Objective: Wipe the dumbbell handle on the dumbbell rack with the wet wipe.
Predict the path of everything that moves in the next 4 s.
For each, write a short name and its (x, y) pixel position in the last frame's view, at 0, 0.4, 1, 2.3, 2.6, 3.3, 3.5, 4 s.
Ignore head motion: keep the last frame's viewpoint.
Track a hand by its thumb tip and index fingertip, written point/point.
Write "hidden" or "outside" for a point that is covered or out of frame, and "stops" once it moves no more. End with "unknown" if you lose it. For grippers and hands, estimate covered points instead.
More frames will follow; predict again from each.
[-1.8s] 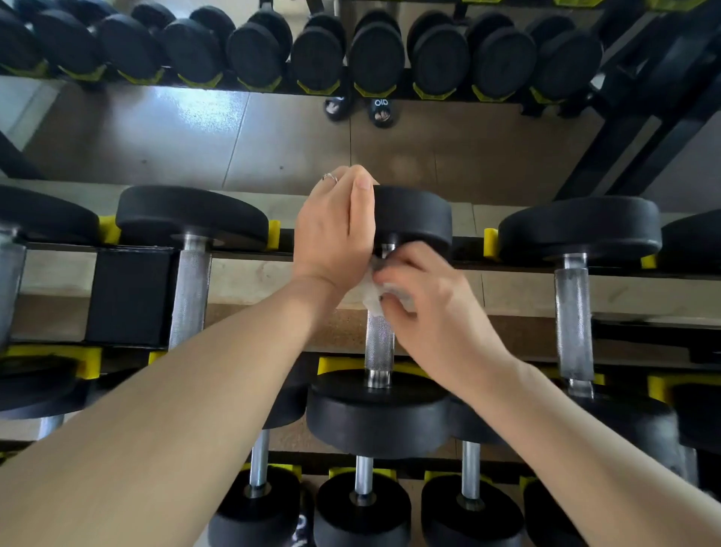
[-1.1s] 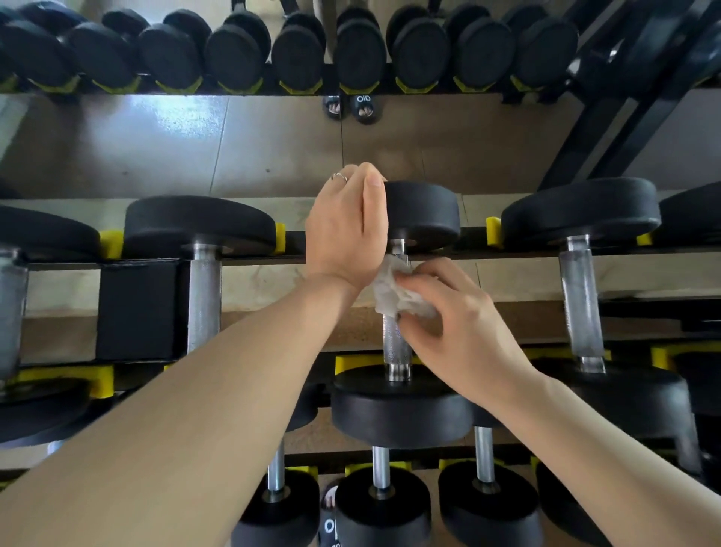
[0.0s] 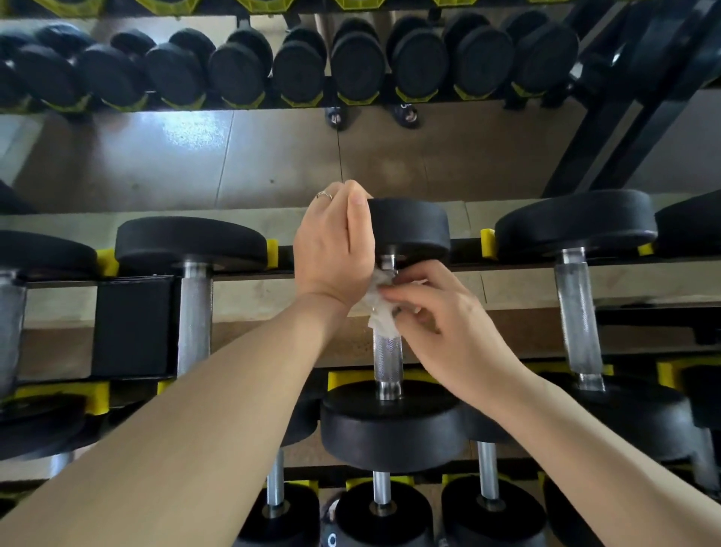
white wet wipe: (382, 302) (376, 311) (366, 327) (404, 283) (404, 283) (408, 297) (399, 299) (401, 323)
right hand: (396, 306)/(379, 287) (378, 312)/(369, 304) (370, 333)/(365, 328) (399, 274)/(384, 276) (400, 289)/(390, 286) (387, 288)/(394, 279) (406, 292)/(407, 289) (405, 316)/(389, 315)

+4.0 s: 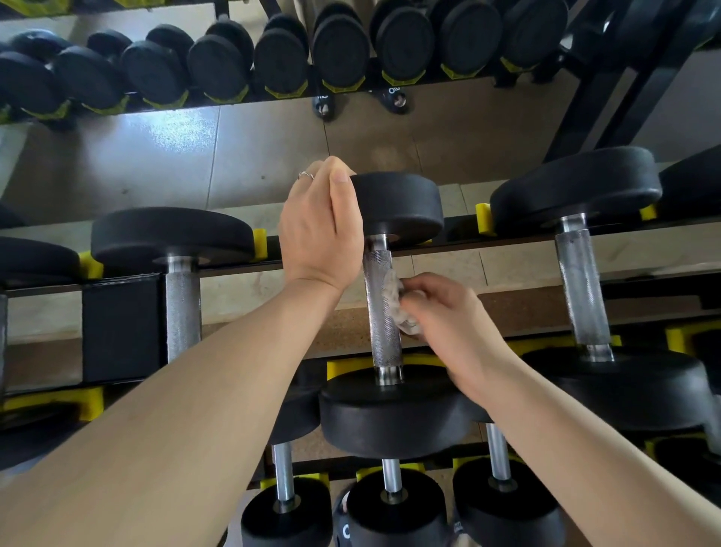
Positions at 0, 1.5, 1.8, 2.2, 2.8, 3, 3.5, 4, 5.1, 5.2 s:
white wet wipe: (398, 305) (455, 299) (556, 259) (590, 248) (625, 261) (624, 250) (614, 255) (578, 251) (584, 236) (589, 238)
left hand: (330, 168)/(347, 195) (335, 169)/(349, 197) (430, 146)/(420, 108) (580, 144)/(564, 185) (557, 146)/(558, 182) (559, 145)/(561, 180) (556, 148)/(562, 181) (557, 147)/(556, 178) (551, 148)/(550, 182) (553, 147)/(550, 183)
right hand: (401, 297)/(385, 298) (472, 275)/(458, 295) (562, 246)/(552, 240) (619, 251)/(602, 228) (641, 249)/(624, 253) (606, 256)/(656, 257) (597, 263)/(603, 241) (587, 270)/(572, 253) (595, 253)/(584, 229) (604, 243)/(589, 226)

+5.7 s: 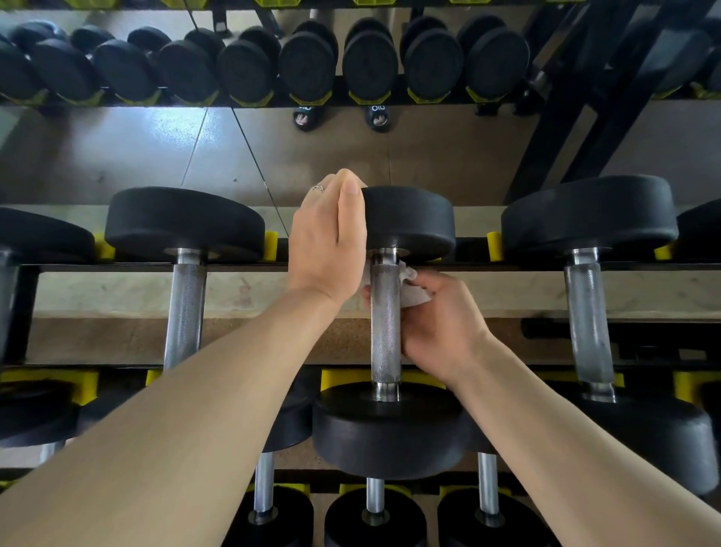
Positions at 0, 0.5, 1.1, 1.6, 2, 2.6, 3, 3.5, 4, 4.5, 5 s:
white wet wipe: (411, 288) (410, 285) (363, 325) (450, 299) (378, 326) (380, 320) (410, 314) (391, 323) (404, 317) (435, 323) (436, 343)
right hand: (394, 278)/(376, 266) (390, 271)/(379, 266) (369, 333)/(362, 337) (444, 299)/(437, 293) (374, 326)/(362, 320) (362, 330)/(364, 304) (402, 305)/(410, 298) (380, 323)/(381, 314) (380, 316)/(386, 305) (420, 296)/(427, 302) (428, 319)/(427, 326)

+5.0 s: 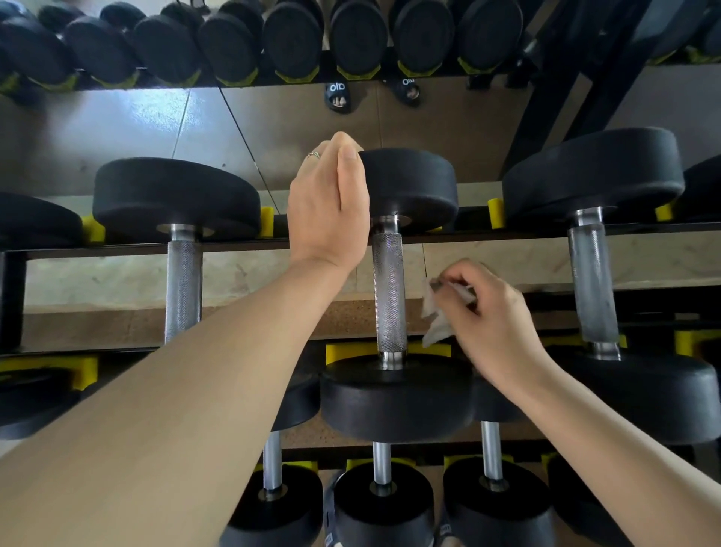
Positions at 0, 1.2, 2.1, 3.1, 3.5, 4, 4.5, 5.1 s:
white wet wipe: (442, 310) (421, 351) (423, 322) (388, 296) (392, 289) (439, 285) (413, 310) (412, 305)
right hand: (432, 287)/(432, 293) (414, 345)/(441, 383) (421, 320)/(397, 319) (387, 268)/(403, 281) (399, 279)/(404, 279) (441, 272)/(445, 260) (410, 278)/(391, 264) (413, 291)/(409, 289)

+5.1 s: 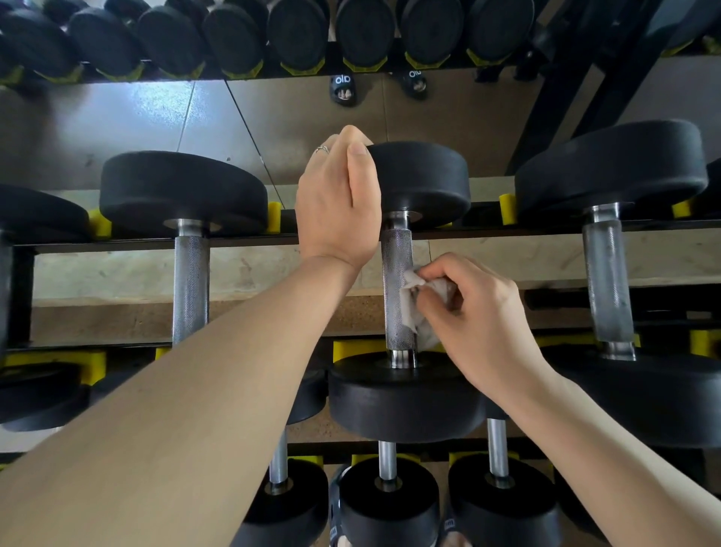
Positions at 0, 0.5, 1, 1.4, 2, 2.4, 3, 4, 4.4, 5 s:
white wet wipe: (421, 302) (452, 309) (425, 303) (430, 303) (431, 278) (428, 293) (448, 277) (497, 278) (609, 237) (636, 225)
left hand: (346, 140)/(362, 170) (347, 140)/(366, 170) (346, 142)/(362, 171) (345, 142)/(363, 169) (346, 141)/(363, 171) (344, 142)/(363, 168) (346, 142)/(364, 170) (347, 141)/(361, 174) (434, 119)/(438, 105) (611, 120)/(601, 148)
right hand: (423, 288)/(419, 287) (466, 281)/(448, 274) (418, 301)/(410, 285) (413, 291)/(426, 275) (434, 272)/(434, 264) (415, 286)/(425, 286) (437, 273)/(430, 262) (487, 282)/(482, 274) (595, 232)/(611, 214) (647, 216)/(656, 203)

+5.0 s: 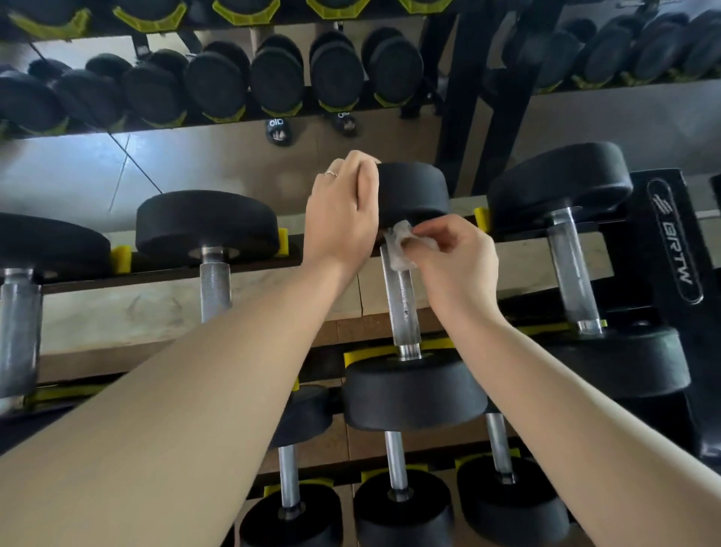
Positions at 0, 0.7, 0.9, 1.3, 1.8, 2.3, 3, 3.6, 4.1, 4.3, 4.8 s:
white wet wipe: (403, 245) (401, 241) (400, 236) (424, 260) (407, 236) (413, 248) (401, 241) (415, 250) (402, 262) (382, 301) (395, 322)
left hand: (360, 164)/(370, 184) (347, 170)/(367, 177) stops
right hand: (409, 237)/(413, 226) (405, 252)/(401, 237) (409, 242)/(404, 238) (424, 252)/(421, 250) (412, 232)/(415, 223) (400, 252)/(411, 248) (399, 237)/(404, 242) (414, 243)/(409, 242) (383, 257)/(380, 248) (387, 305)/(380, 307) (397, 329)/(392, 331)

